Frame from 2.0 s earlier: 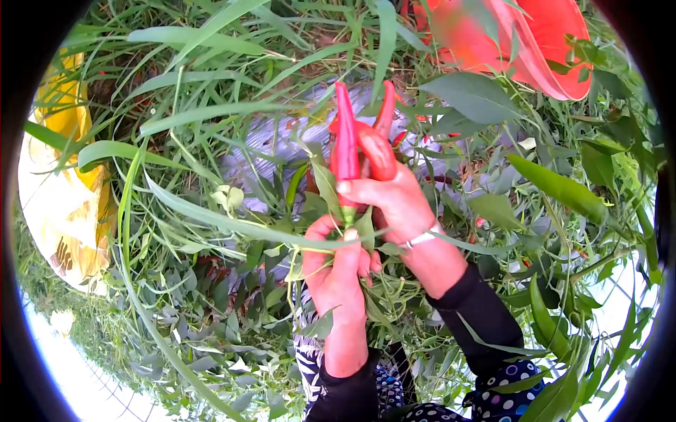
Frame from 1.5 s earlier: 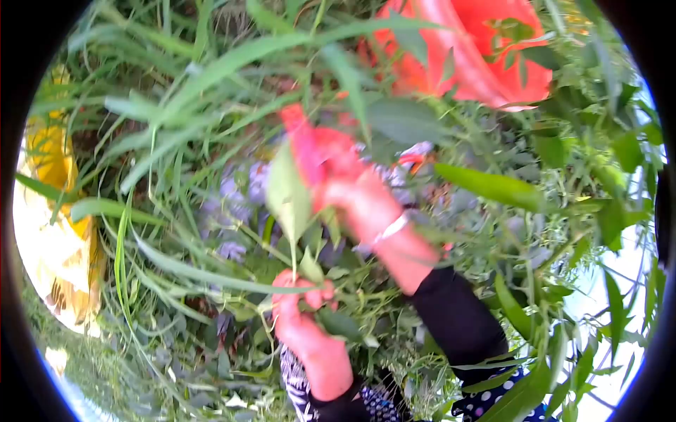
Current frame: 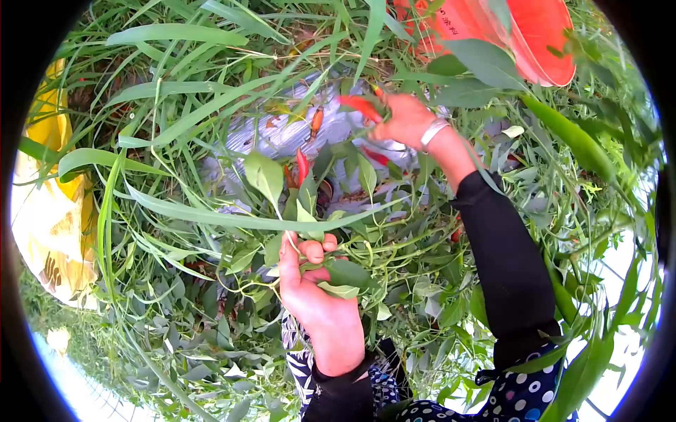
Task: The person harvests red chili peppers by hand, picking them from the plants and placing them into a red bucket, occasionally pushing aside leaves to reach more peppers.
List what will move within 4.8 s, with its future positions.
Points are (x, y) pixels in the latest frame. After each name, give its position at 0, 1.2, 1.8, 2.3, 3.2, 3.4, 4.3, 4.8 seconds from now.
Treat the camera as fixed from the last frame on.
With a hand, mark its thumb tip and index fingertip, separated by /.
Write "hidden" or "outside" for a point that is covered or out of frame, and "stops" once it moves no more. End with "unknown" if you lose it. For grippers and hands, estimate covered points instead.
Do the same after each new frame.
bunch of red chili peppers: (368, 109) (379, 140) (426, 371) outside (437, 367) outside (441, 313) (392, 342)
leafy pepper plant branch: (301, 241) (302, 239) (369, 333) (370, 354) (425, 366) (296, 279) (328, 373) (514, 351)
left hand: (284, 242)/(296, 235) (279, 250)/(303, 216) (373, 330)/(368, 316) (386, 356)/(386, 344) (419, 377)/(426, 362) (291, 304)/(276, 276) (331, 385)/(349, 357) (512, 267)/(523, 236)
right hand: (380, 131)/(381, 104) (365, 152)/(344, 116) (432, 407)/(436, 393) outside (450, 419)/(463, 386) outside (468, 337)/(462, 324) (418, 361)/(416, 349)

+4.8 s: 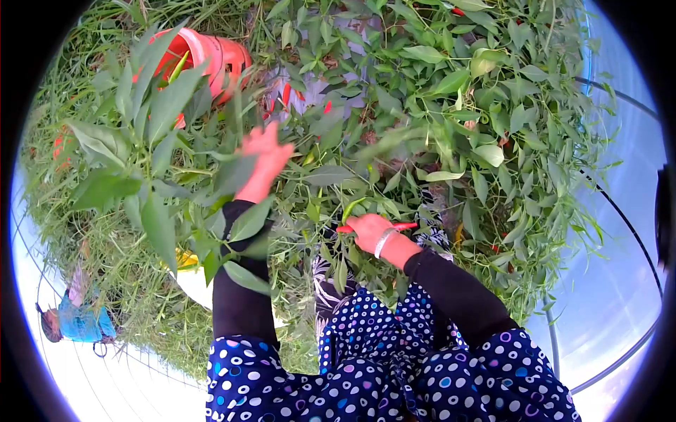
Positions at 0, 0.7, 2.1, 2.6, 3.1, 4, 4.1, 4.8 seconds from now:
bunch of red chili peppers: (370, 228) (345, 107) (208, 103) (184, 102) hidden hidden hidden hidden
red chili pepper: (286, 95) (286, 95) (286, 95) (286, 95) (294, 98) (274, 165) (277, 196) (280, 227)
withered branch with dry leaves: hidden hidden hidden hidden hidden (246, 133) (260, 148) (266, 158)
orange chili pepper: hidden (296, 94) (296, 94) (296, 94) (277, 104) (229, 134) (245, 146) (252, 154)
leafy pepper plant branch: (227, 227) (263, 215) (247, 206) (247, 204) (245, 200) (251, 197) (248, 197) (247, 204)
left hand: (287, 147)/(273, 127) (285, 197)/(269, 186) (262, 190)/(255, 185) (260, 189)/(255, 185) (261, 190)/(252, 183) (261, 188)/(246, 179) (254, 190)/(246, 178) (266, 190)/(263, 185)
right hand: (358, 236)/(353, 228) (317, 106)/(317, 101) (187, 90)/(190, 80) (233, 83)/(232, 84) (300, 97)/(299, 94) (264, 165)/(261, 157) (270, 191)/(262, 187) (271, 223)/(271, 211)

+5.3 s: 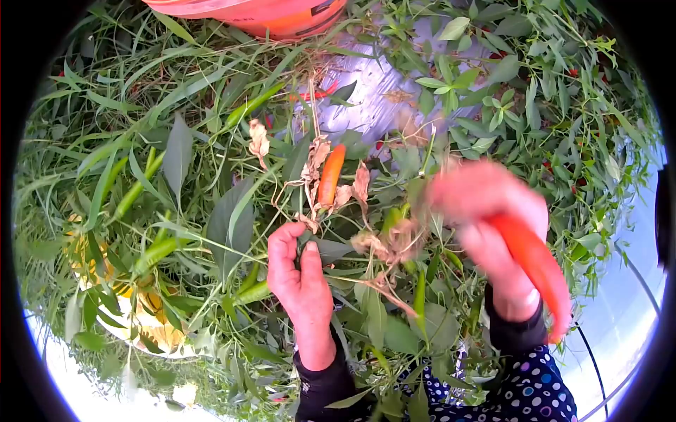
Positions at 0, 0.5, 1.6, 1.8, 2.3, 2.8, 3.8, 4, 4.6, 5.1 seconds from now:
red chili pepper: (537, 264) (358, 266) hidden hidden hidden hidden hidden hidden hidden hidden
withered branch with dry leaves: (333, 211) (328, 225) (306, 228) (303, 232) (313, 227) (343, 266) (449, 165) stops
bunch of red and ripening chili peppers: hidden hidden hidden hidden hidden hidden hidden hidden (531, 384) (523, 411)
leafy pepper plant branch: hidden hidden hidden hidden (525, 280) (543, 308) (544, 334) (551, 335) (576, 346) (582, 329)
left hand: (310, 249)/(301, 227) (310, 247)/(301, 221) (313, 236)/(314, 221) (311, 236)/(312, 219) (318, 233)/(312, 214) (331, 289)/(317, 249) (533, 363)/(541, 348) (538, 368)/(541, 359) (552, 379)/(553, 372) (558, 374)/(562, 358)
right hand: (436, 247)/(446, 220) (361, 227)/(343, 214) (553, 34)/outside (523, 205)/(532, 172) (532, 286)/(536, 266) (558, 315)/(559, 304) (555, 332)/(547, 326) (562, 326)/(556, 319) (585, 382)/(600, 362) (574, 336)/(568, 332)

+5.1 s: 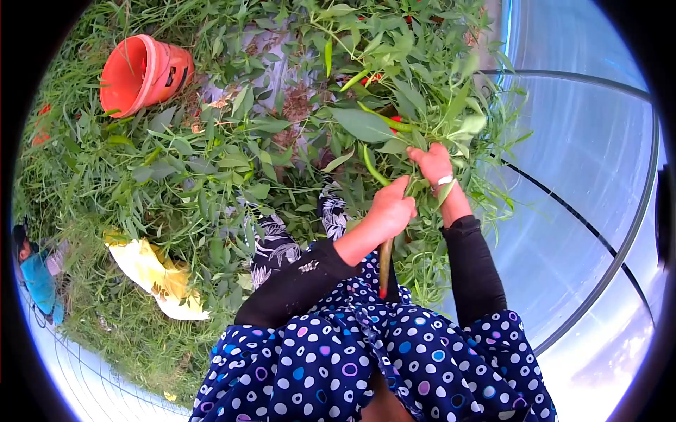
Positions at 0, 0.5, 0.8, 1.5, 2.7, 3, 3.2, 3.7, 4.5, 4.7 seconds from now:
bunch of red and ripening chili peppers: (386, 258) (370, 164) (366, 158) (390, 226) (356, 152) (354, 153) (359, 189) (369, 107) (329, 131) (317, 140)
leafy pepper plant branch: (433, 142) (443, 146) (446, 150) (441, 160) (438, 163) (444, 162) (436, 170) (436, 175) (424, 182) (406, 172)
left hand: (409, 199)/(412, 181) (389, 153)/(390, 135) (405, 144)/(407, 127) (426, 212)/(417, 213) (401, 151)/(402, 148) (408, 156)/(408, 149) (388, 176)/(392, 164) (374, 88)/(372, 83) (389, 116)/(389, 112) (375, 119)/(373, 118)
right hand: (408, 150)/(418, 155) (428, 148)/(421, 144) (426, 154)/(418, 152) (420, 173)/(419, 168) (422, 177)/(417, 180) (416, 178)/(411, 175) (422, 188)/(416, 184) (424, 184)/(416, 191) (419, 194)/(417, 195) (412, 189)/(407, 188)

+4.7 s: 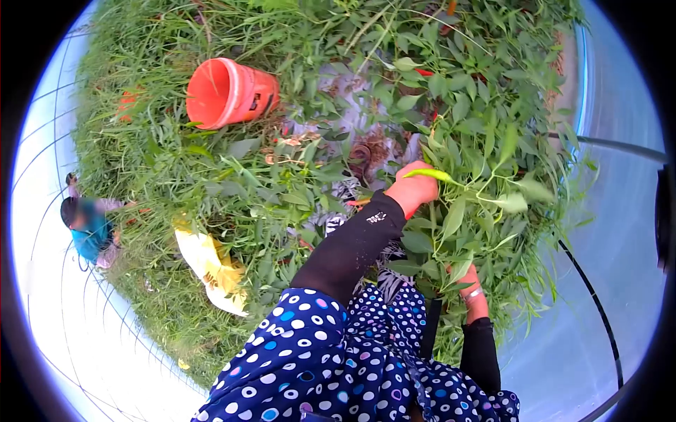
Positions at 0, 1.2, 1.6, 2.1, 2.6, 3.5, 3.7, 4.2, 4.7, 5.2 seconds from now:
leafy pepper plant branch: (449, 248) (420, 218) hidden hidden hidden hidden hidden hidden hidden hidden
left hand: (429, 189)/(428, 187) (366, 98)/(366, 68) (434, 208)/(447, 186) (372, 171)/(392, 161) (405, 165)/(418, 161) (407, 179)/(416, 173) (404, 189)/(416, 181) (420, 192)/(429, 181) (430, 209)/(434, 193) (424, 248)/(429, 242)
right hand: (449, 266)/(446, 264) (394, 247)/(404, 250) (448, 239)/(454, 224) (464, 224)/(476, 209) (450, 200)/(450, 190) (425, 211)/(426, 202) (428, 218)/(434, 206) (433, 217)/(437, 211) (449, 230)/(455, 225) (446, 269)/(450, 263)

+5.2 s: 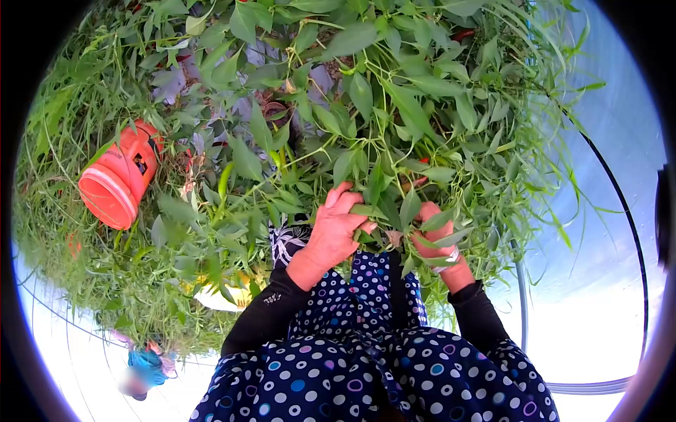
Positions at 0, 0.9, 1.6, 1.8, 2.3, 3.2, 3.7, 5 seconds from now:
pair of red chili peppers: (418, 179) (418, 179) (418, 179) (418, 179) (435, 175) (461, 169) (447, 93) (349, 73)
slender red chili pepper: (463, 35) (463, 35) (463, 35) (463, 35) (463, 35) (463, 35) (463, 35) (461, 81)
left hand: (370, 226)/(372, 217) (357, 139)/(342, 100) (340, 144)/(335, 122) (315, 133)/(313, 117) (325, 138)/(327, 124) (314, 122)/(294, 97) (468, 118)/(467, 92) (365, 75)/(359, 57)
right hand: (413, 227)/(414, 219) (370, 218)/(370, 205) (393, 255)/(400, 249) (383, 242)/(387, 233) (351, 128)/(348, 116) (460, 144)/(460, 136) (493, 38)/(494, 27) (443, 108)/(447, 103)

